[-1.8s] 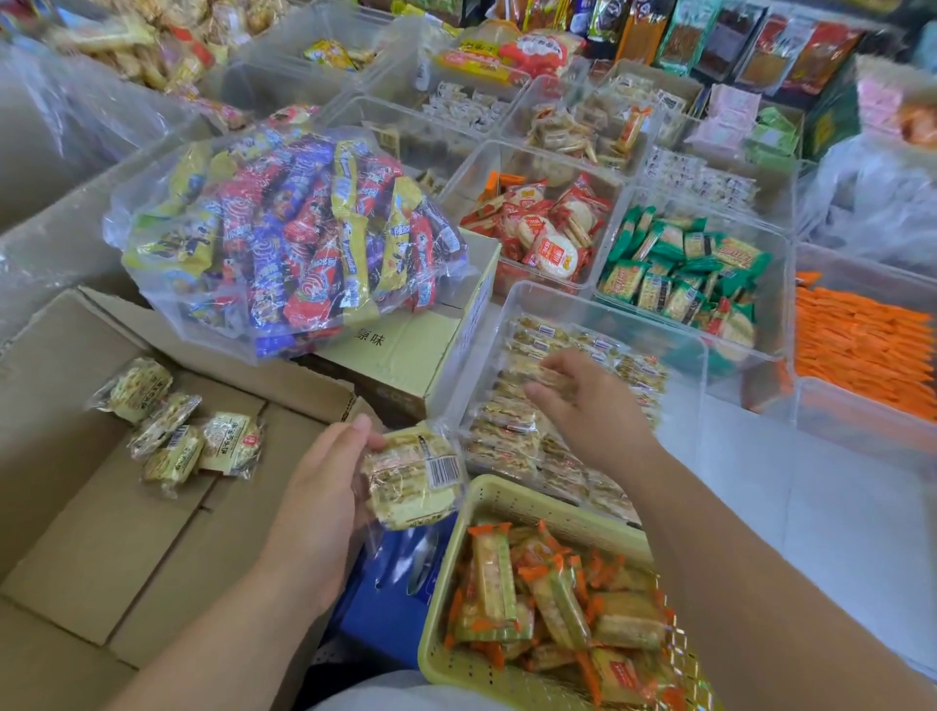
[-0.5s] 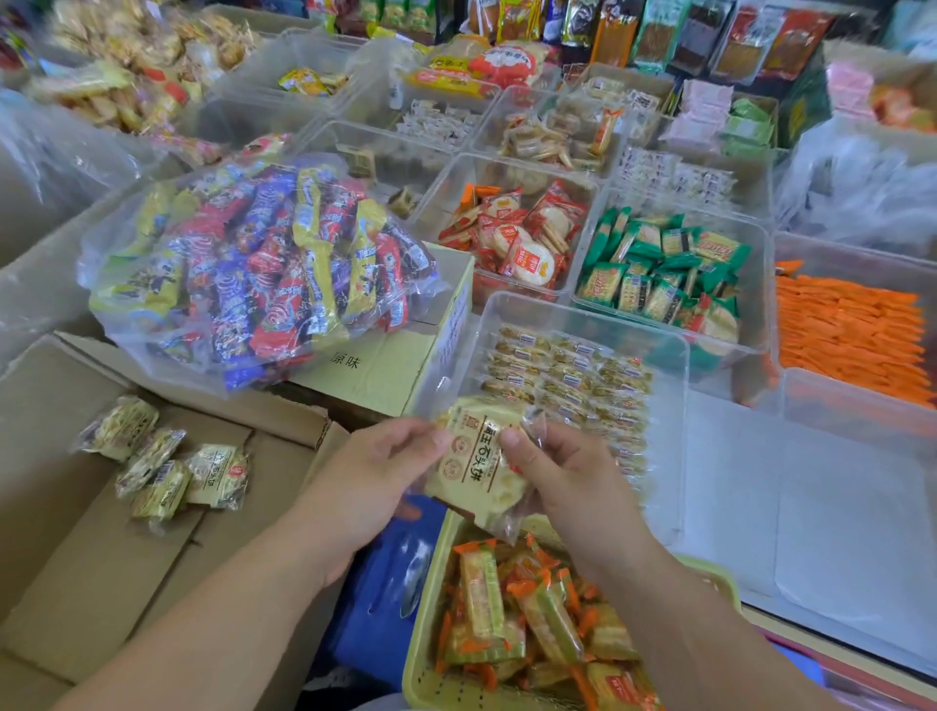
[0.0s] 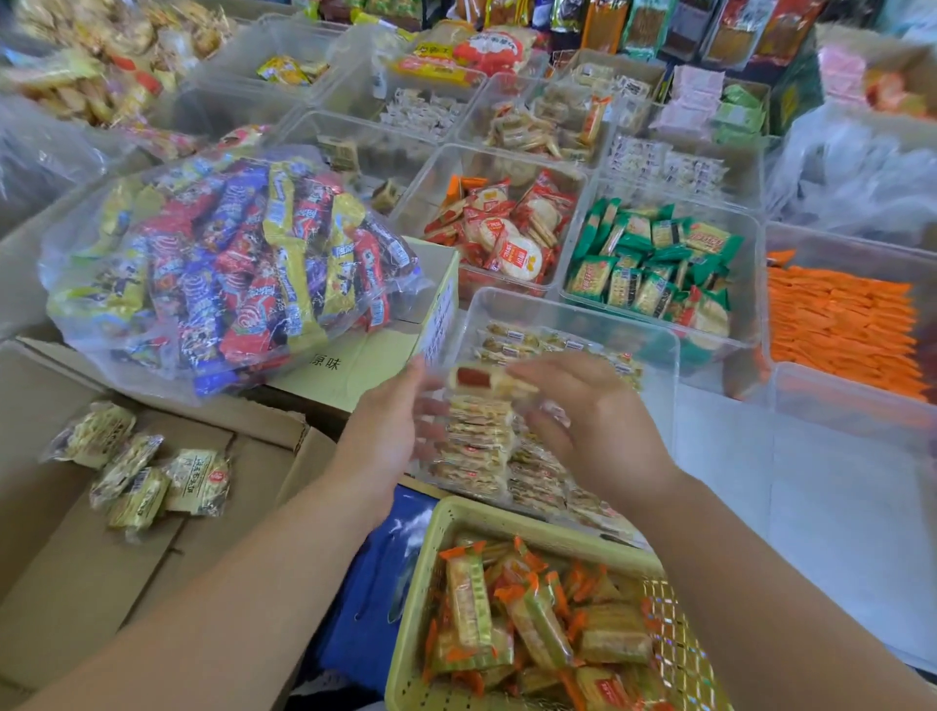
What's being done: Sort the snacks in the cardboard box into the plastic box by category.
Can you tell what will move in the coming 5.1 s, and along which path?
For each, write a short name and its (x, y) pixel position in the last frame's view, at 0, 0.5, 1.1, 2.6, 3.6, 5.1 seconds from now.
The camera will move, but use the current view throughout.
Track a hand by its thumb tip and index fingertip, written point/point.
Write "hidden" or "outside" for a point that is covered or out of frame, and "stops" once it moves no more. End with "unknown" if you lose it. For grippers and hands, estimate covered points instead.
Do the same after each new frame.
pale yellow cracker packet: (490, 383) (466, 387) hidden hidden hidden hidden
pale yellow cracker packet: (198, 482) (198, 482) (198, 482) (198, 482) (172, 533) (510, 342)
pale yellow cracker packet: (139, 500) (139, 500) (139, 500) (97, 466) outside (341, 529)
pale yellow cracker packet: (126, 468) (126, 468) (126, 468) (106, 444) outside (319, 483)
left hand: (421, 360)/(448, 396) (464, 466)/(404, 419) (367, 504)/(355, 473) (113, 482)/(114, 452) outside (332, 505)/(327, 468)
right hand: (523, 402)/(509, 366) (470, 390)/(477, 381) (405, 407)/(417, 368) (159, 559)/(208, 524) (142, 570)/(177, 508) (528, 356)/(527, 355)

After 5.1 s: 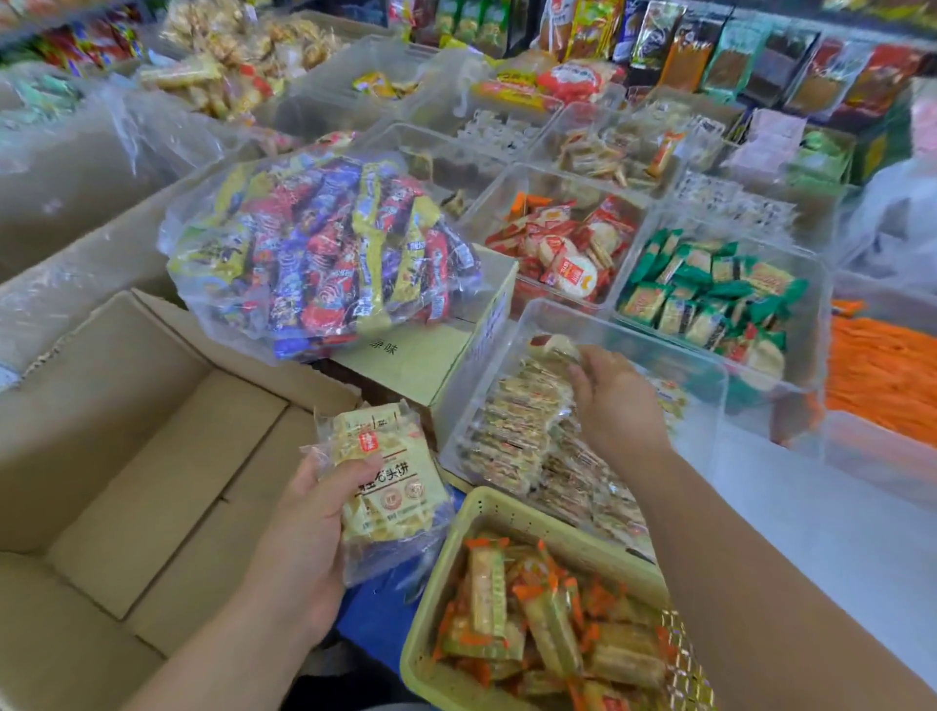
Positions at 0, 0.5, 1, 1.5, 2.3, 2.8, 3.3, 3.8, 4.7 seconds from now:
pale yellow cracker packet: (558, 352) (535, 370) (513, 378) hidden hidden hidden hidden hidden hidden
pale yellow cracker packet: (389, 487) (385, 484) (377, 483) (375, 480) (465, 451) (546, 369) (520, 355) hidden hidden
pale yellow cracker packet: (375, 444) (372, 441) (362, 439) (360, 438) (411, 410) (424, 401) (389, 424) (389, 425) (569, 307)
left hand: (384, 464)/(380, 435) (378, 466)/(375, 442) (371, 467)/(370, 441) (365, 463)/(365, 437) (416, 420)/(412, 416) (404, 400)/(404, 389) (364, 423)/(371, 415) (349, 404)/(380, 400) (393, 433)/(402, 384)
right hand: (575, 366)/(573, 365) (545, 385)/(537, 355) (505, 384)/(523, 361) (479, 382)/(496, 345) (477, 453)/(492, 407) (563, 390)/(545, 372) (530, 362)/(528, 357) (495, 421)/(484, 353) (582, 316)/(582, 303)

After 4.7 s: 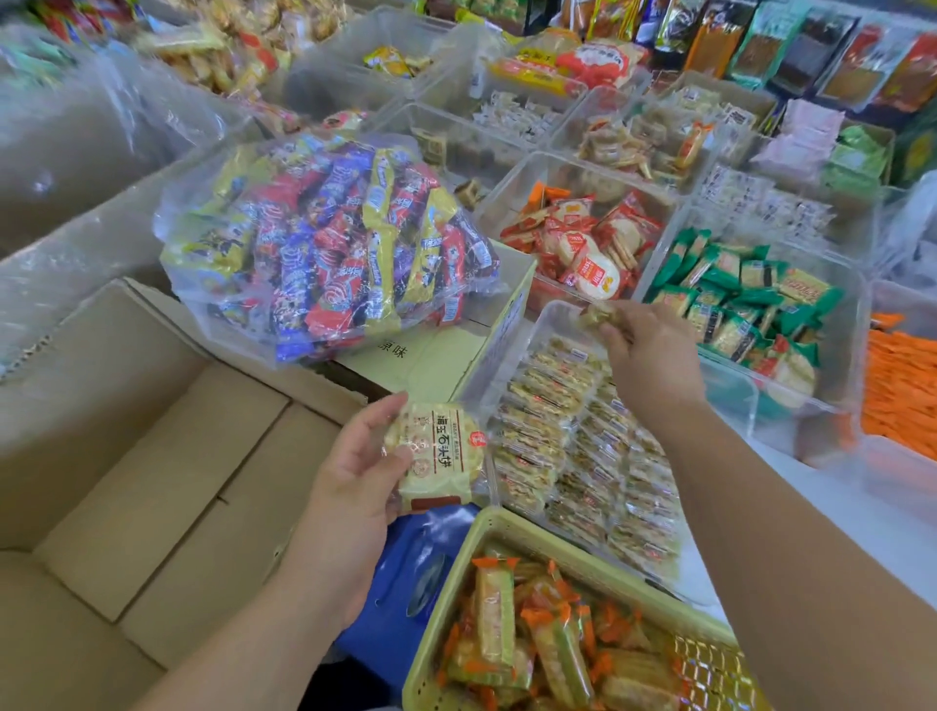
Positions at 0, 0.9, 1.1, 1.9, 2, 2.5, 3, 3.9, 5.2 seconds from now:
pale yellow cracker packet: (438, 454) (459, 472) (540, 401) (555, 343) (557, 341) (579, 344) stops
bunch of orange-edged snack packets: (562, 651) (562, 651) (562, 651) (562, 651) (562, 651) (562, 651) (562, 651) (585, 687) outside
small bunch of orange-edged snack packets: (495, 614) (495, 614) (495, 614) (495, 614) (495, 614) (495, 614) (495, 614) (540, 647) (671, 696)
left hand: (404, 451)/(415, 400) (429, 424)/(470, 436) (461, 402)/(482, 424) (496, 461)/(471, 434) (495, 459)/(469, 434) (531, 577)/(533, 514) (521, 704)/(548, 579) outside/(565, 598) outside
right hand: (609, 325)/(609, 310) (498, 505)/(467, 451) (577, 425)/(568, 379) (558, 334)/(557, 315) (559, 339)/(561, 315) (655, 579)/(656, 560) outside/(615, 620) outside/(606, 649) outside

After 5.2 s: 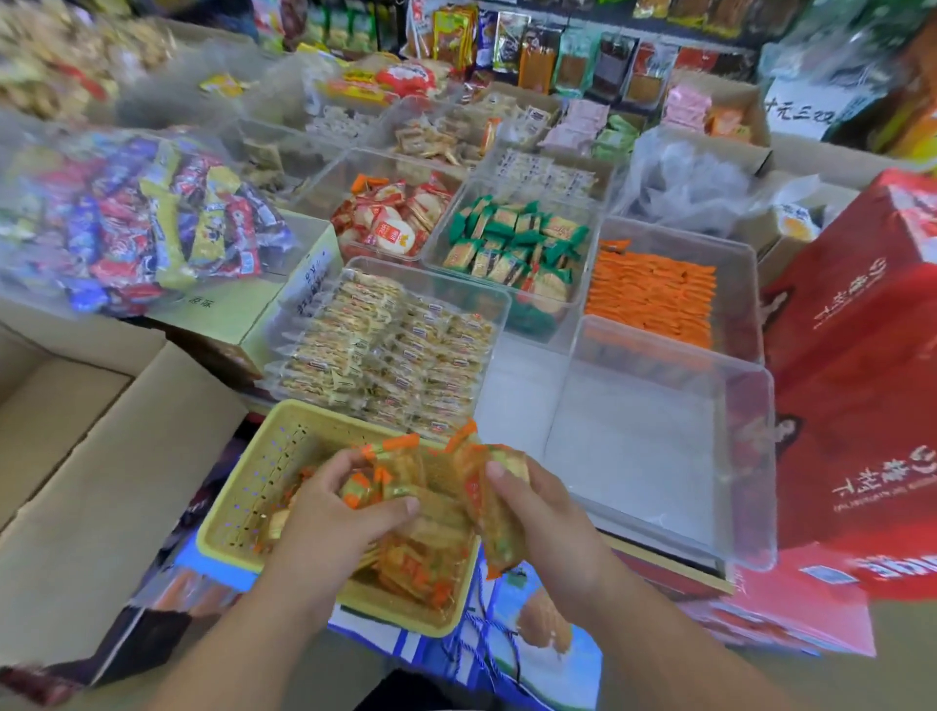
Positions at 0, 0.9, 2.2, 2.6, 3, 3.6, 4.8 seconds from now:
bunch of orange-edged snack packets: (489, 498) (633, 492) (583, 463) (568, 479) (563, 474) (574, 475) (580, 483)
small bunch of orange-edged snack packets: (387, 476) (552, 498) (533, 486) (525, 495) (537, 513) (529, 488) (584, 463)
left hand: (429, 519)/(398, 457) (612, 451)/(597, 463) (580, 451)/(535, 442) (560, 471)/(547, 455) (562, 457)/(533, 453) (541, 432)/(539, 435) (595, 433)/(598, 424)
right hand: (482, 465)/(467, 466) (652, 462)/(616, 473) (565, 458)/(592, 433) (575, 485)/(567, 442) (569, 509)/(565, 441) (577, 481)/(578, 433) (601, 468)/(584, 456)

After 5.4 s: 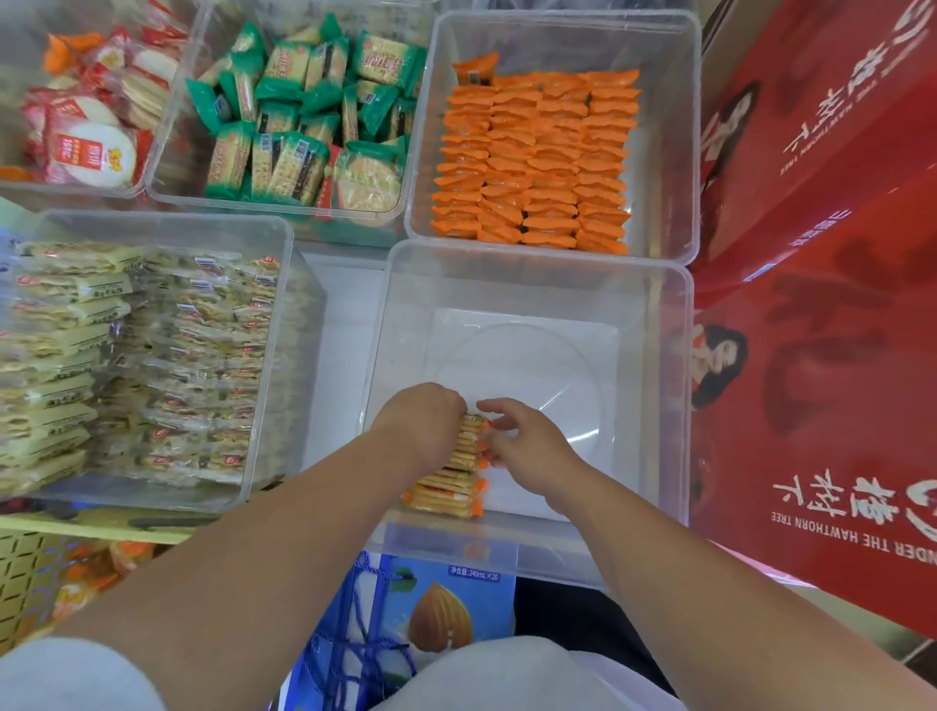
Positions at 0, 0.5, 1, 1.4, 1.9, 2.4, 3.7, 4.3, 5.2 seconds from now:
small bunch of orange-edged snack packets: (467, 440) (468, 438) (449, 415) stops
handful of orange-edged snack packets: (63, 639) (63, 639) (63, 639) (82, 615) (148, 592) outside outside (295, 650) (417, 437)
stack of orange-edged snack packets: (253, 566) (253, 566) (253, 566) (253, 566) (253, 566) (250, 579) (176, 612) (398, 521) (486, 402)
left hand: (436, 419)/(453, 421) (437, 436)/(451, 409) (165, 634)/(136, 596) (95, 657)/(49, 576) (157, 663)/(147, 551) outside outside (303, 664)/(330, 571) (454, 412)/(444, 428)
right hand: (487, 431)/(476, 407) (480, 429)/(472, 404) (429, 460)/(423, 418) (321, 526)/(332, 496) (166, 702)/(179, 653) (147, 673)/(210, 620) outside/(27, 652) (357, 583)/(343, 479) (445, 493)/(472, 378)

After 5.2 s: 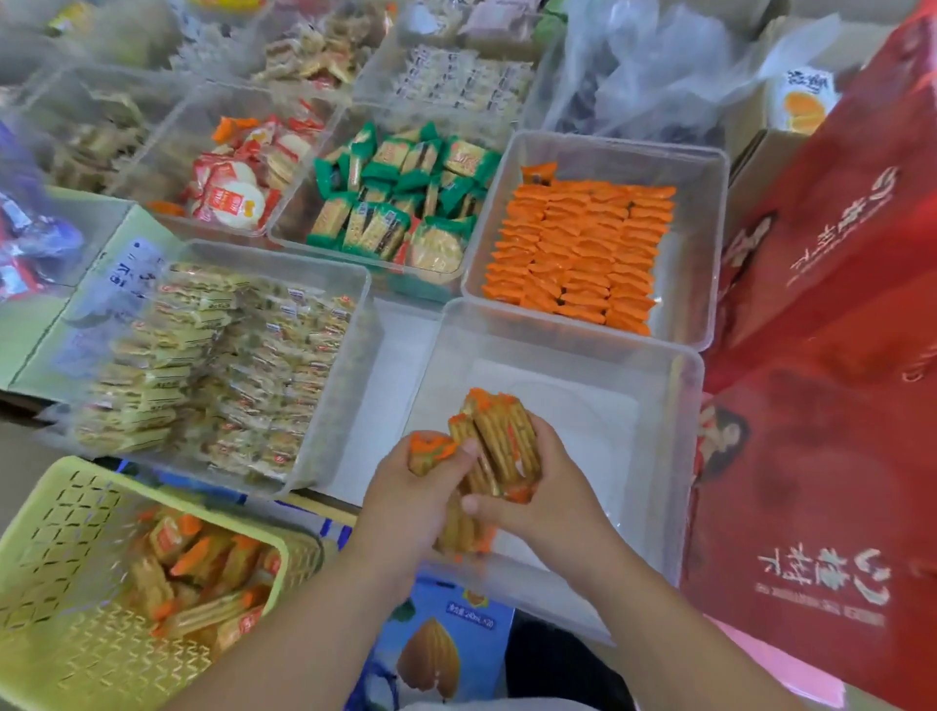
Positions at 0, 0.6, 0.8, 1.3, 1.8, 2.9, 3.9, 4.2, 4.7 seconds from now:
handful of orange-edged snack packets: (442, 457) (492, 418) (495, 448) (491, 477) (486, 493) (490, 484) (491, 486) (492, 483) (460, 391)
stack of orange-edged snack packets: (505, 443) (575, 424) (575, 436) (542, 461) (545, 393) (509, 403) (491, 408) (481, 411) (490, 431)
left hand: (477, 440)/(466, 453) (512, 444)/(520, 418) (493, 472)/(498, 453) (481, 490)/(469, 473) (479, 524)/(476, 481) (483, 515)/(484, 467) (484, 504)/(478, 444) (489, 497)/(479, 425) (466, 411)/(454, 375)
right hand: (458, 508)/(496, 416) (541, 434)/(560, 420) (549, 458)/(579, 436) (533, 491)/(565, 447) (544, 420)/(558, 388) (486, 445)/(502, 411) (489, 422)/(488, 403) (479, 414)/(491, 406) (503, 414)/(490, 399)

